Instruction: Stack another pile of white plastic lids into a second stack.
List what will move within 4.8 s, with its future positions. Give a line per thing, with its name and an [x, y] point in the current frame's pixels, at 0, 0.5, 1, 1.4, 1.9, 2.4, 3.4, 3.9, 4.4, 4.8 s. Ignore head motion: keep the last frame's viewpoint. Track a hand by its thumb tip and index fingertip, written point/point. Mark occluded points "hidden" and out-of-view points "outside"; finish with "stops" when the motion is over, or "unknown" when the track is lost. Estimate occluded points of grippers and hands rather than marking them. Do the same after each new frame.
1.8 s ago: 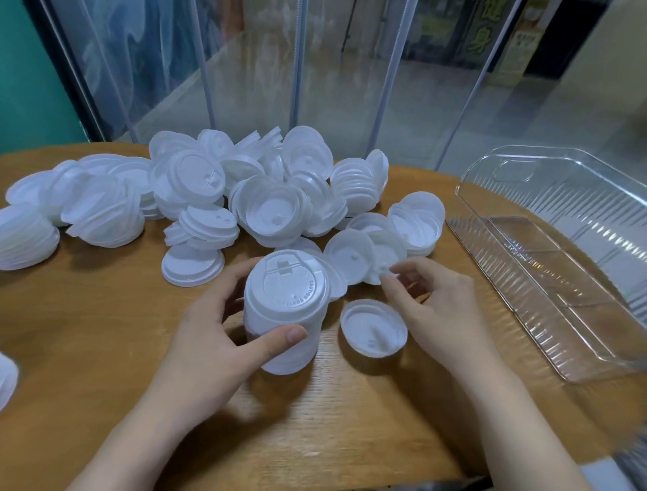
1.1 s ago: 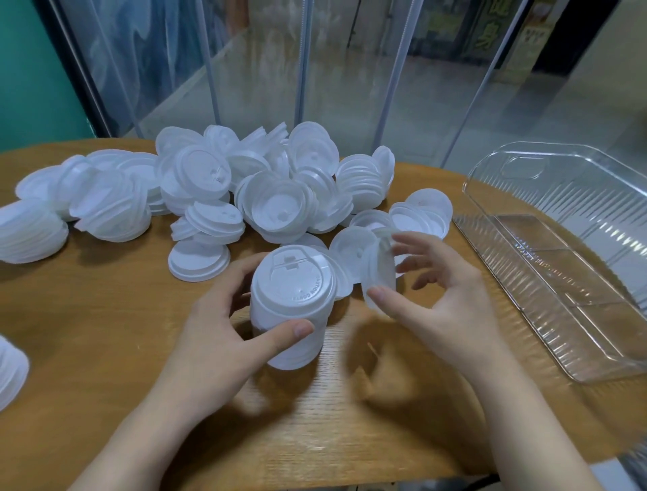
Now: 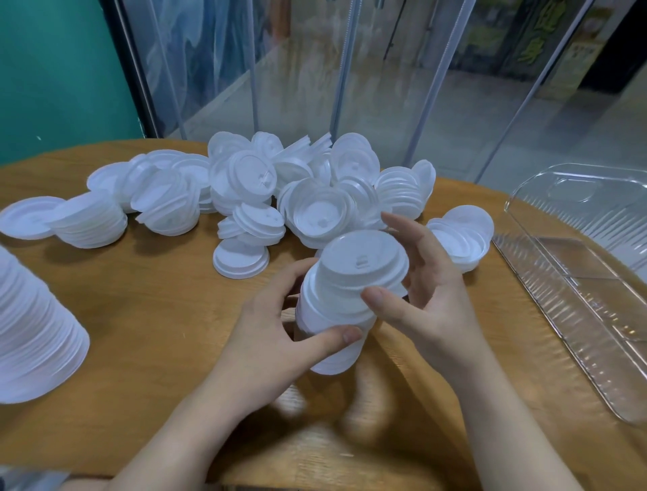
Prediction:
white plastic lid: [362, 263] [350, 285] [351, 287] [353, 288] [344, 290] [343, 288] hidden hidden hidden hidden
white plastic lid: [398, 260] [398, 260] [398, 260] [393, 269] [415, 266] [400, 291] [354, 279] [345, 285] stops
left hand: [360, 343]/[340, 264] [362, 349]/[345, 270] [363, 351]/[341, 265] [361, 340]/[341, 257] [356, 344]/[338, 266] [359, 344]/[340, 265] [358, 346]/[335, 263] [355, 349]/[336, 270] [350, 353]/[334, 270] [353, 356]/[338, 272]
right hand: [364, 293]/[380, 221] [348, 324]/[351, 255] [357, 335]/[354, 254] [409, 268]/[425, 248] [422, 267]/[423, 258] [387, 300]/[396, 264] [348, 304]/[355, 246] [334, 322]/[340, 255] [391, 269]/[388, 240] [381, 286]/[390, 277]

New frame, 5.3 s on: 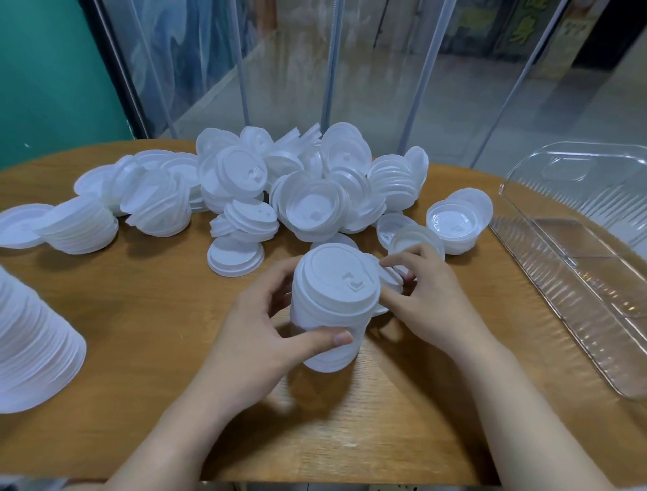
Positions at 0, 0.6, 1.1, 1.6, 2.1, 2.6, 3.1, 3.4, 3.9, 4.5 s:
stack of white plastic lids: [333, 309] [334, 309] [335, 308] [336, 307] [318, 302] stops
white plastic lid: [387, 278] [386, 259] [340, 263] [341, 273] [321, 268] [321, 267] [320, 267] [320, 266] [320, 267] hidden
white plastic lid: [381, 307] [381, 307] [381, 307] [381, 307] [377, 288] [382, 279] [396, 286] [378, 303] [375, 305] [332, 246]
white plastic lid: hidden hidden hidden hidden hidden hidden [427, 290] [416, 287] [401, 298] [401, 298]
left hand: [349, 345]/[329, 263] [348, 342]/[328, 264] [351, 337]/[329, 261] [350, 341]/[330, 265] [333, 337]/[312, 258] [331, 340]/[312, 260] [331, 337]/[311, 260] [332, 339]/[310, 260] [332, 335]/[310, 257] [333, 336]/[314, 261]
right hand: [364, 284]/[374, 265] [368, 272]/[390, 248] [341, 299]/[356, 230] [345, 313]/[351, 240] [359, 315]/[362, 259] [376, 275]/[372, 268] [421, 261]/[422, 256] [401, 283]/[410, 263] [360, 332]/[359, 278] [338, 276]/[355, 210]

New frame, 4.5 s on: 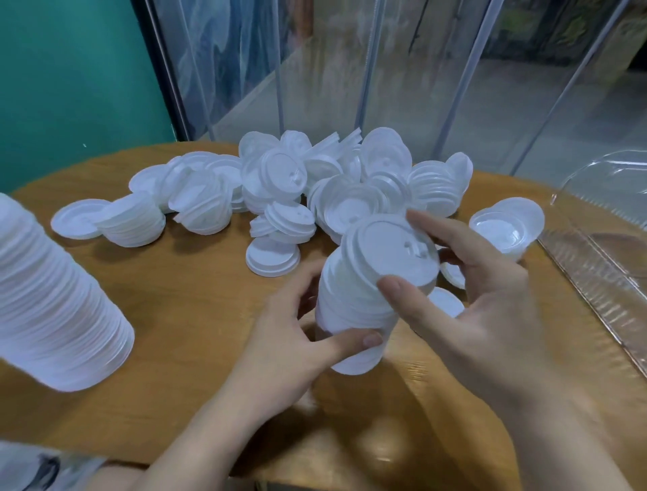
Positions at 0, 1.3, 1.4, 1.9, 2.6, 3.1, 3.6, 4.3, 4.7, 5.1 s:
stack of white plastic lids: [358, 309] [367, 306] stops
white plastic lid: [392, 253] [379, 270] [380, 270] [373, 272] hidden hidden hidden hidden hidden hidden
white plastic lid: [445, 303] [437, 311] [435, 312] [426, 235] [374, 267] stops
white plastic lid: [452, 273] [452, 273] [452, 273] [452, 273] [466, 265] [472, 261] [462, 258] [444, 296] [448, 275] [450, 244]
left hand: [373, 345]/[357, 267] [385, 348]/[361, 264] [385, 348]/[362, 262] [396, 329]/[346, 233] [395, 325]/[363, 254] [398, 334]/[369, 254] [395, 340]/[367, 257] stops
right hand: [389, 283]/[406, 217] [426, 334]/[437, 291] [423, 329]/[434, 294] [430, 258]/[462, 207] [367, 295]/[384, 233] [448, 280]/[481, 244] [461, 268]/[460, 269] [434, 301]/[462, 268] [429, 287]/[458, 256] [454, 260]/[461, 212]

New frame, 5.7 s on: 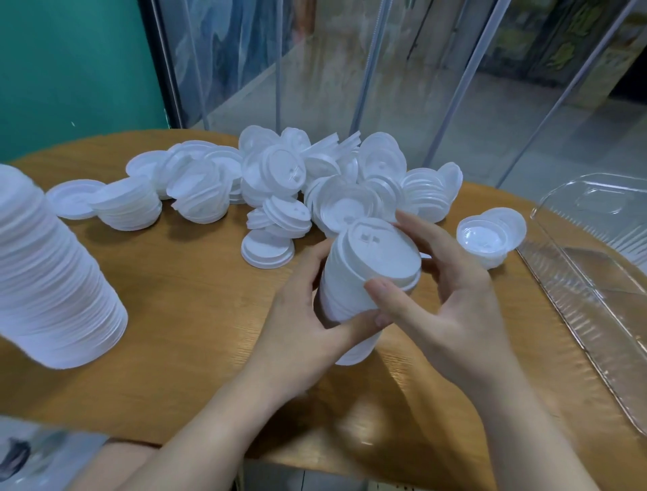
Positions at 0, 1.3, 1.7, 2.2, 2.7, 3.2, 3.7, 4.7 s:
stack of white plastic lids: [360, 296] [366, 291] [364, 291] [363, 291] [368, 294] [373, 293] [373, 295] [386, 293]
white plastic lid: hidden [437, 252] [437, 281] [442, 277] [433, 233] [400, 240] [389, 251] [403, 252]
left hand: [392, 315]/[359, 243] [389, 334]/[361, 252] [387, 333]/[360, 252] [388, 331]/[360, 250] [398, 330]/[374, 253] [398, 327]/[372, 251] [399, 332]/[372, 253] [413, 334]/[385, 254]
right hand: [371, 286]/[390, 216] [453, 250]/[445, 246] [459, 268]/[456, 267] [423, 282]/[452, 265] [444, 254]/[437, 196] [398, 271]/[403, 206] [393, 283]/[402, 211] [468, 261]/[472, 262]

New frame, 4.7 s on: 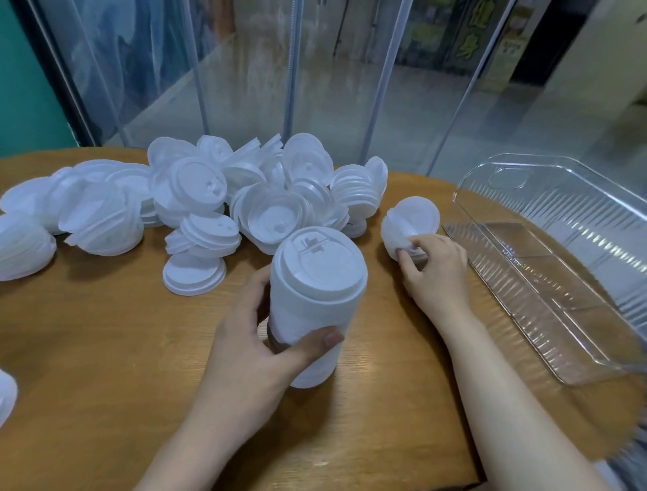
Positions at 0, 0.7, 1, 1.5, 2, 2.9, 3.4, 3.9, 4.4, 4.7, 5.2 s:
glossy white plastic lid: [402, 233] [406, 255] [394, 262] [393, 260] [396, 220] [326, 260] [324, 261] [322, 262] [323, 260] [322, 260] hidden
white plastic lid: hidden [371, 259] [371, 259] [371, 259] [371, 259] [371, 259] [371, 259] [366, 249] [378, 267] [390, 241] [326, 255]
right hand: [402, 251]/[406, 251] [412, 251]/[421, 229] [380, 277]/[401, 248] [376, 274]/[405, 247] [382, 236]/[404, 211] [325, 298]/[327, 235] [388, 250]/[378, 217] [356, 262]/[354, 247] [355, 278]/[380, 244] [374, 254]/[396, 228] [326, 282]/[338, 224]

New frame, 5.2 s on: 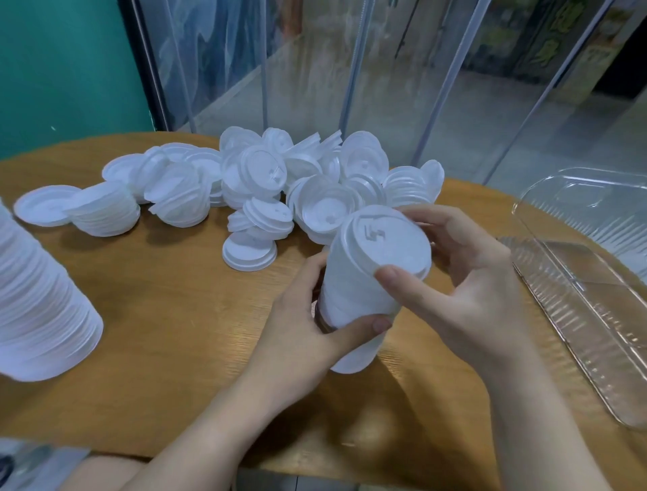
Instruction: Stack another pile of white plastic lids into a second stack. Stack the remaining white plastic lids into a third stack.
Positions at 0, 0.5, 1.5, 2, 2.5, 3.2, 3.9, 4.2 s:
stack of white plastic lids: [366, 296] [365, 296] [362, 299] [292, 308] [121, 315] [47, 305] stops
white plastic lid: [385, 243] [379, 249] [381, 249] [301, 253] [92, 252] [2, 242] outside outside
left hand: [390, 325]/[359, 253] [390, 328]/[362, 253] [347, 369]/[335, 293] [281, 383]/[264, 328] [122, 399]/[89, 372] [40, 384]/[12, 353] [311, 353]/[297, 313] [363, 276]/[326, 240]
right hand: [383, 268]/[397, 217] [378, 271]/[385, 222] [392, 342]/[373, 291] [309, 338]/[313, 309] [134, 348]/[151, 323] [47, 343]/[89, 308] [365, 294]/[365, 289] [378, 277]/[387, 257]

